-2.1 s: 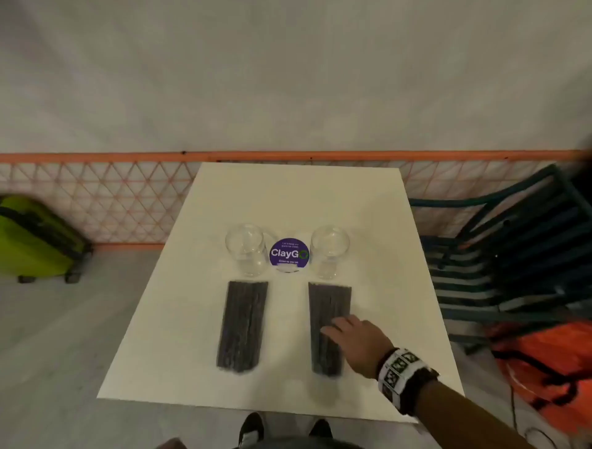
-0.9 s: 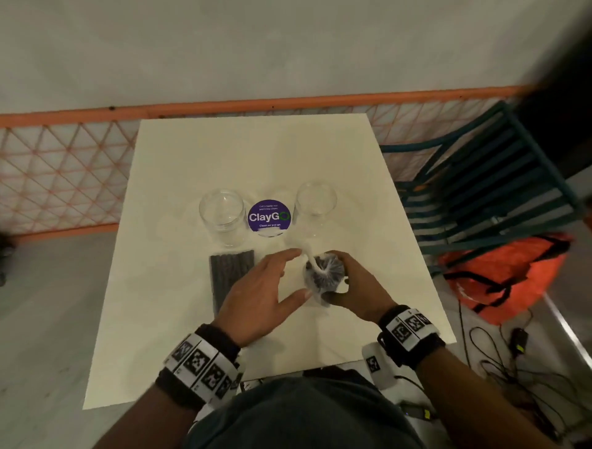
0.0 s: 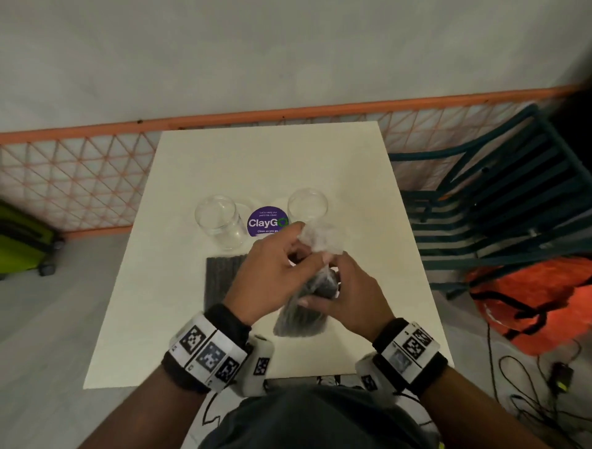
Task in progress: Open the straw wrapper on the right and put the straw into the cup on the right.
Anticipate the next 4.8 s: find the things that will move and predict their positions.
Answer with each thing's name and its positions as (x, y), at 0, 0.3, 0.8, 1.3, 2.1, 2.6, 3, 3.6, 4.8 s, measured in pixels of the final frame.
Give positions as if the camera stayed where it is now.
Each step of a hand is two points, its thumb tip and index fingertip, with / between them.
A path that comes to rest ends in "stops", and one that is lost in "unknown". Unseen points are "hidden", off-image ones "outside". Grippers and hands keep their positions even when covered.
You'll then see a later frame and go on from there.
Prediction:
bundle of thin black straws: (308, 304) (328, 277) (292, 284) (312, 262) (300, 267) (313, 277) (303, 277) (322, 277) (318, 275)
clear plastic straw wrapper: (314, 288) (326, 272) (297, 269) (311, 253) (299, 259) (310, 270) (301, 269) (335, 276) (317, 280)
left hand: (327, 252)/(323, 240) (324, 249)/(310, 257) (310, 234)/(309, 231) (314, 228)/(312, 224) (310, 279)/(297, 247) (308, 290)/(303, 278) (312, 295)/(299, 265) (325, 291)/(322, 266) (321, 292)/(313, 265)
right hand: (302, 302)/(320, 254) (313, 311)/(326, 250) (347, 280)/(352, 250) (312, 294)/(327, 240) (298, 281)/(306, 254) (308, 287)/(313, 260) (313, 292)/(313, 272) (324, 291)/(327, 276) (312, 296)/(321, 269)

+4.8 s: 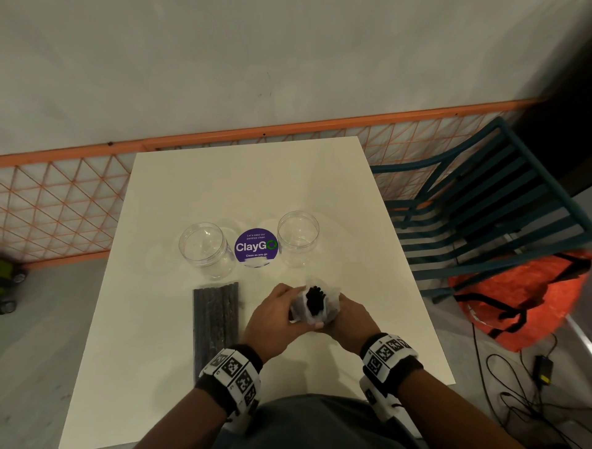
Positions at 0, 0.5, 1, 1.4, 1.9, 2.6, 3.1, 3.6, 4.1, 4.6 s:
bundle of thin black straws: (314, 304) (314, 304) (320, 297) (309, 274) (301, 289) (327, 180) (308, 205) (306, 221) (300, 222) (300, 222)
clear plastic straw wrapper: (314, 309) (313, 315) (320, 295) (301, 285) (286, 306) (332, 146) (304, 170) (337, 166) (392, 146) (311, 302)
left hand: (320, 323)/(309, 293) (323, 324)/(312, 288) (311, 310)/(305, 285) (302, 325)/(295, 288) (293, 326)/(299, 300) (257, 245)/(257, 242) (258, 351)/(250, 344) (247, 352)/(238, 348) (239, 350)/(234, 346) (220, 349)/(216, 344)
right hand: (310, 326)/(316, 296) (310, 328)/(314, 301) (306, 307)/(310, 300) (305, 288)/(304, 277) (299, 285)/(270, 265) (308, 178)/(322, 167) (290, 198)/(308, 185) (308, 189)/(322, 174) (349, 195)/(351, 184) (322, 323)/(346, 300)

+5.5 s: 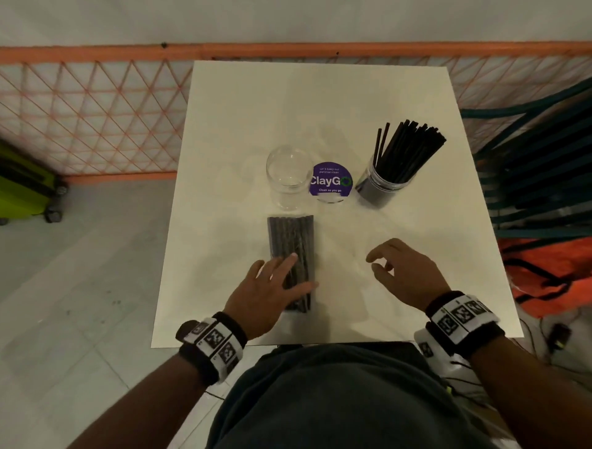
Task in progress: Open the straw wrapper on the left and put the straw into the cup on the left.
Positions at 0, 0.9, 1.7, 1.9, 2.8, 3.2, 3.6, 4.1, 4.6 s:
bundle of thick black straws: (292, 259) (313, 238) (316, 249) (316, 241) (310, 235) (307, 247) (316, 241) (304, 241) (302, 249)
clear plastic straw wrapper: (292, 259) (318, 231) (317, 236) (313, 230) (311, 223) (307, 233) (317, 230) (303, 235) (303, 243)
left hand: (276, 304)/(307, 278) (330, 260)/(318, 219) (296, 250)/(276, 234) (301, 252)/(277, 222) (320, 246)/(304, 213) (299, 227)/(299, 219) (320, 242)/(305, 215) (314, 258)/(296, 222) (315, 267)/(298, 238)
right hand: (375, 266)/(369, 262) (354, 267)/(355, 250) (319, 202)/(329, 205) (317, 215)/(326, 217) (319, 200)/(323, 200) (325, 230)/(330, 184) (307, 265)/(313, 219) (297, 266)/(301, 229) (304, 274)/(306, 236)

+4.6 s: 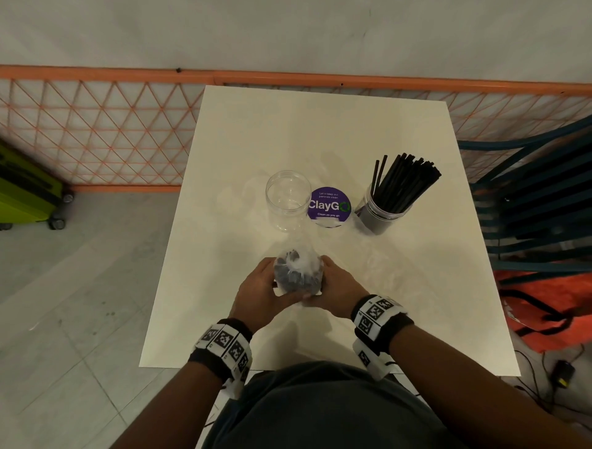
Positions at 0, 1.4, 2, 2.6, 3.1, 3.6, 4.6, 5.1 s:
bundle of thick black straws: (298, 273) (298, 262) (301, 265) (279, 264) (289, 273) (278, 189) (313, 152) (298, 182)
clear plastic straw wrapper: (299, 268) (301, 280) (302, 283) (284, 275) (284, 306) (268, 184) (326, 127) (309, 129)
left hand: (309, 294)/(294, 262) (325, 295)/(288, 236) (329, 300)/(302, 247) (285, 240)/(257, 224) (270, 210)/(309, 228) (273, 212)/(275, 203) (279, 165)/(289, 158) (270, 167)/(284, 153)
right hand: (297, 299)/(302, 260) (296, 291)/(298, 264) (302, 292)/(304, 273) (315, 278)/(309, 244) (275, 274)/(260, 261) (272, 208)/(285, 166) (295, 151)/(317, 139) (296, 168)/(315, 148)

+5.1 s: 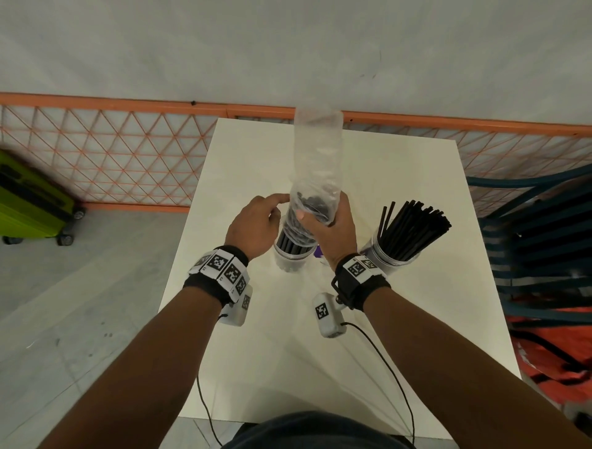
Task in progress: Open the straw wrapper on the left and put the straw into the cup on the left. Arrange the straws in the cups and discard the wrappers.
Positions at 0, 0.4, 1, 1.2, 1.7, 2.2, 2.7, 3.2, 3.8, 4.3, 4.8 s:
bundle of thick black straws: (302, 227) (299, 232) (299, 232) (299, 232) (299, 232) (305, 214) (307, 217) (301, 217) (303, 220) stops
clear plastic straw wrapper: (315, 176) (351, 161) (366, 223) (376, 325) (349, 323) stops
left hand: (275, 210)/(290, 196) (275, 219)/(274, 202) (265, 289)/(265, 276) (272, 306)/(273, 296) (294, 281)/(265, 247) (323, 234)/(296, 198) (320, 231)/(306, 204) (317, 234)/(304, 207) (320, 234)/(307, 202) (322, 244)/(303, 209) (317, 235)/(302, 204)
right hand: (301, 214)/(321, 194) (329, 186)/(334, 179) (365, 284)/(376, 280) (383, 341)/(400, 332) (388, 334)/(397, 310) (294, 221)/(302, 179) (296, 215)/(303, 198) (284, 225)/(303, 191) (287, 227)/(306, 187) (290, 233)/(313, 191) (293, 235)/(322, 186)

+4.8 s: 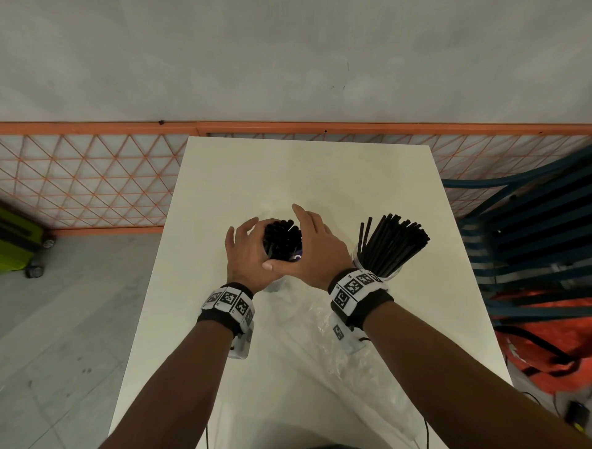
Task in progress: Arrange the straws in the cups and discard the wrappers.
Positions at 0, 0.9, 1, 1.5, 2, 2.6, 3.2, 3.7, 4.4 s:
bundle of thin black straws: (387, 247) (387, 247) (387, 247) (387, 247) (400, 247) (400, 245) (387, 241) (389, 237) (381, 245)
left hand: (294, 258)/(277, 225) (300, 263)/(266, 210) (293, 257)/(249, 206) (402, 290)/(346, 240) (426, 274)/(401, 224) (413, 264)/(406, 232) (402, 253)/(392, 229) (411, 253)/(393, 218) (440, 270)/(391, 203)
right hand: (267, 262)/(296, 206) (275, 257)/(302, 209) (295, 257)/(310, 219) (425, 236)/(433, 217) (415, 256)/(435, 212) (399, 244)/(415, 214) (392, 241)/(403, 211) (398, 238)/(413, 204) (448, 287)/(448, 271)

